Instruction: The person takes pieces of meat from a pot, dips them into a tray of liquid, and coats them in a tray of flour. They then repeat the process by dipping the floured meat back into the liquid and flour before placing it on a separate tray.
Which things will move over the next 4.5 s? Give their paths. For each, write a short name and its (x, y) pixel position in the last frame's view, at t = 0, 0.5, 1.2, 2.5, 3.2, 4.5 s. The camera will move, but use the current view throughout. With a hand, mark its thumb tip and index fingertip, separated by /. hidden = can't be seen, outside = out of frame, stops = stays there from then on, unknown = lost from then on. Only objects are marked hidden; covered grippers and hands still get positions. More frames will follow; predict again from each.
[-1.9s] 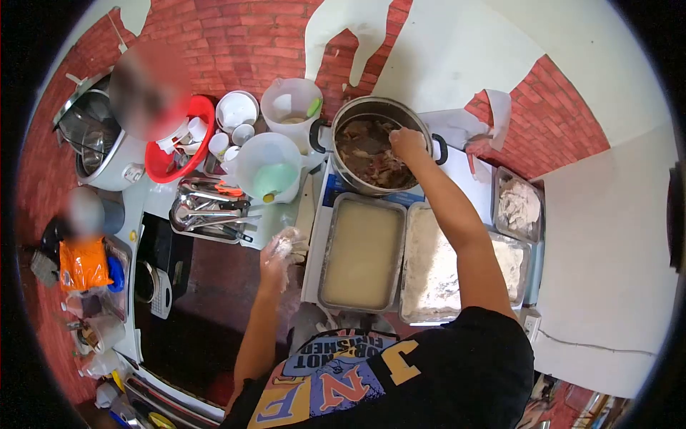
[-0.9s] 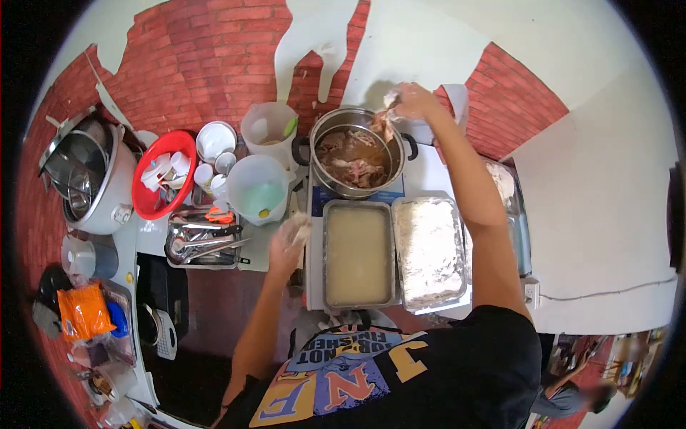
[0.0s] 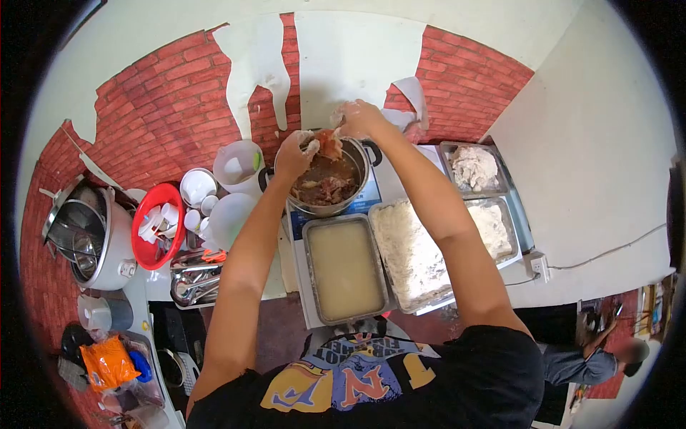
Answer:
piece of raw meat: (328, 144) (339, 146) (416, 243) (413, 245) (410, 231) hidden
left hand: (315, 142)/(310, 136) (323, 130)/(326, 131) (401, 231)/(392, 219) (399, 227)/(395, 214) (418, 273)/(413, 256) (407, 231)/(399, 222)
right hand: (341, 135)/(339, 116) (363, 135)/(356, 128) (435, 241)/(438, 229) (427, 233)/(423, 225) (426, 265)/(424, 249) (421, 233)/(417, 218)

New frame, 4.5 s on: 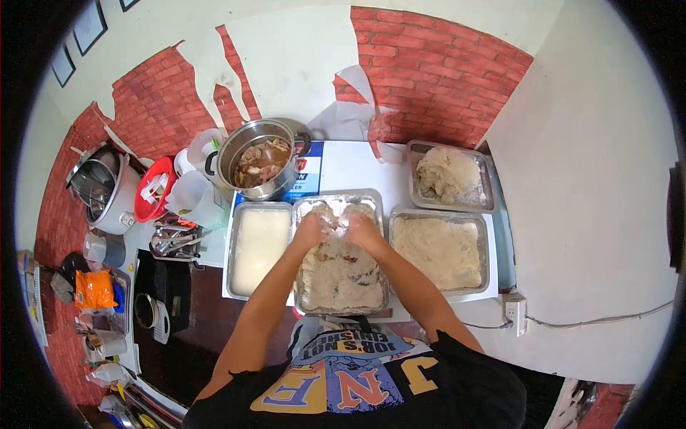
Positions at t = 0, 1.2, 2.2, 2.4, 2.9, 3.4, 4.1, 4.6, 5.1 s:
piece of raw meat: hidden hidden hidden hidden hidden (337, 207) (339, 241) (335, 240) (328, 241)
left hand: (330, 229)/(325, 219) (321, 294)/(322, 288) (332, 258)/(326, 246) (330, 258)/(327, 248) (332, 242)/(325, 230) (333, 217)/(330, 202) (332, 260)/(326, 240) (329, 263)/(325, 248) (318, 272)/(315, 256)
right hand: (342, 234)/(345, 217) (355, 298)/(358, 291) (344, 254)/(345, 237) (343, 259)/(340, 246) (339, 243)/(342, 228) (346, 218)/(349, 200) (348, 250)/(348, 232) (344, 257)/(341, 242) (345, 267)/(338, 254)

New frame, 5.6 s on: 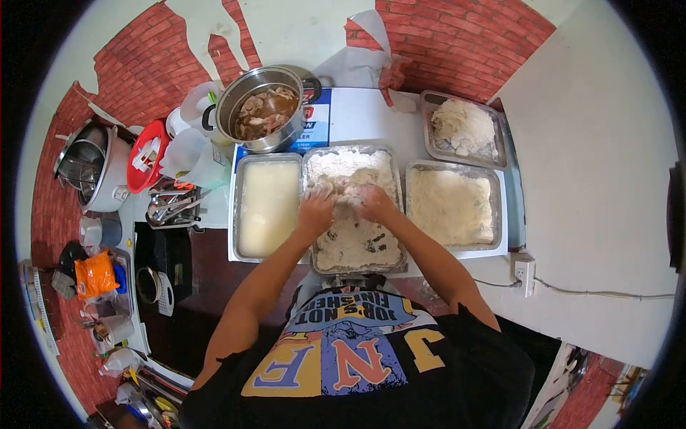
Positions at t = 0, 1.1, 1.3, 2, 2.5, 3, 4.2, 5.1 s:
piece of raw meat: (344, 192) hidden hidden (349, 196) (352, 209) (356, 210) (350, 208) hidden
left hand: (329, 210)/(334, 195) (341, 230)/(338, 219) (341, 224)/(337, 213) (341, 203)/(335, 192) (337, 196)/(332, 184) (348, 238)/(344, 224) (340, 216)/(338, 200) (341, 230)/(340, 215)
right hand: (353, 204)/(349, 190) (359, 227)/(356, 209) (358, 226)/(356, 210) (362, 199)/(361, 183) (366, 194)/(370, 175) (380, 195)/(381, 181) (360, 208)/(361, 197) (362, 228)/(359, 208)

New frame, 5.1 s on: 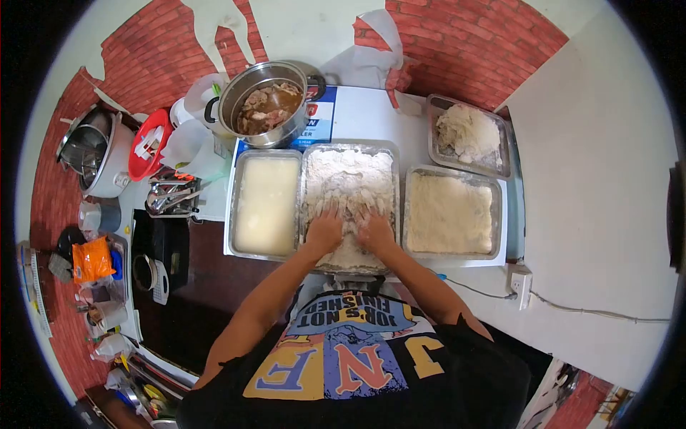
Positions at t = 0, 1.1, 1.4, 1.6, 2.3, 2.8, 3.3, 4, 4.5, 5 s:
piece of raw meat: hidden (344, 199) (347, 176) (348, 194) (353, 207) hidden hidden hidden hidden hidden
left hand: (338, 231)/(337, 215) (334, 204)/(335, 191) (335, 184)/(334, 168) (334, 194)/(338, 177) (335, 221)/(337, 207) (334, 223)/(332, 215) (339, 239)/(335, 226) (340, 241)/(338, 233) (343, 220)/(343, 209) (338, 181)/(330, 166)
right hand: (358, 231)/(356, 210) (350, 209)/(351, 198) (359, 183)/(362, 178) (361, 190)/(369, 170) (373, 215)/(371, 209) (367, 237)/(368, 223) (364, 233)/(363, 218) (351, 242)/(348, 233) (364, 217)/(363, 205) (371, 179)/(374, 173)

